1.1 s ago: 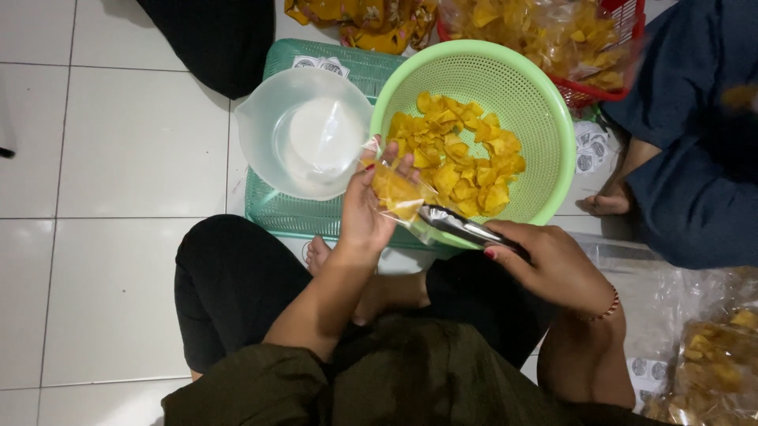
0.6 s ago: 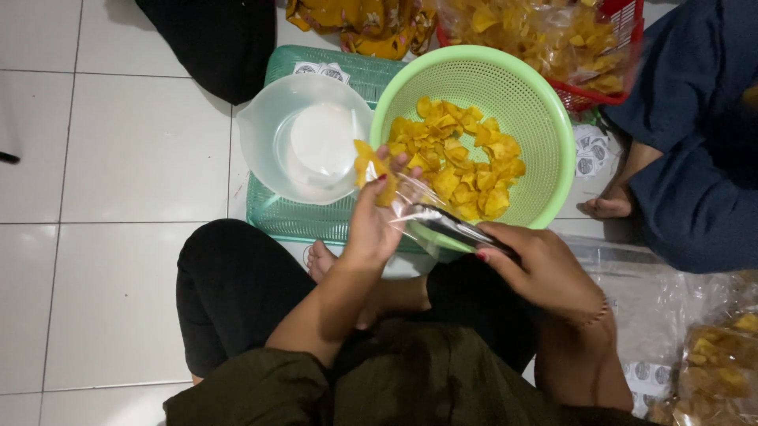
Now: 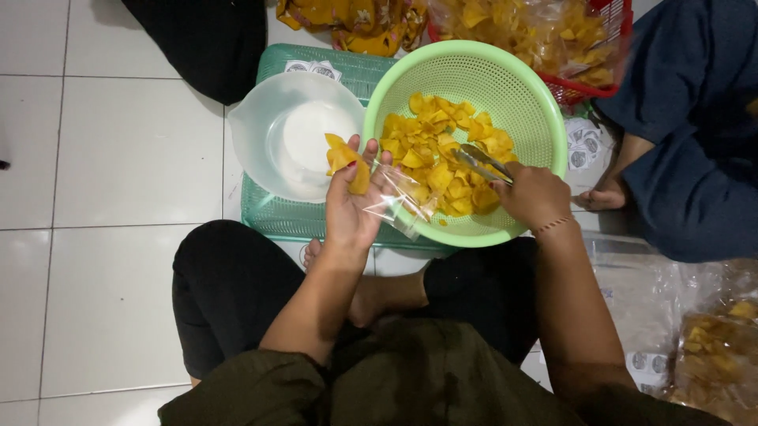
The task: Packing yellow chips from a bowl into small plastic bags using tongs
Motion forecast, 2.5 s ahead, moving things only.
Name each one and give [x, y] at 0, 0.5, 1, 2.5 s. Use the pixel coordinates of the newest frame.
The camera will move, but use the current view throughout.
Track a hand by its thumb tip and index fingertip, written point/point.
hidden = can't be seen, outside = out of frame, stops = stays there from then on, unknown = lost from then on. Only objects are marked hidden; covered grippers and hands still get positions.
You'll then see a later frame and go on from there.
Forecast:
metal tongs with black grips: [487, 166] [499, 178] [495, 176] [492, 179]
right hand: [498, 185]/[507, 177] [518, 196]/[513, 181] [510, 197]/[514, 186] [503, 196]/[510, 180]

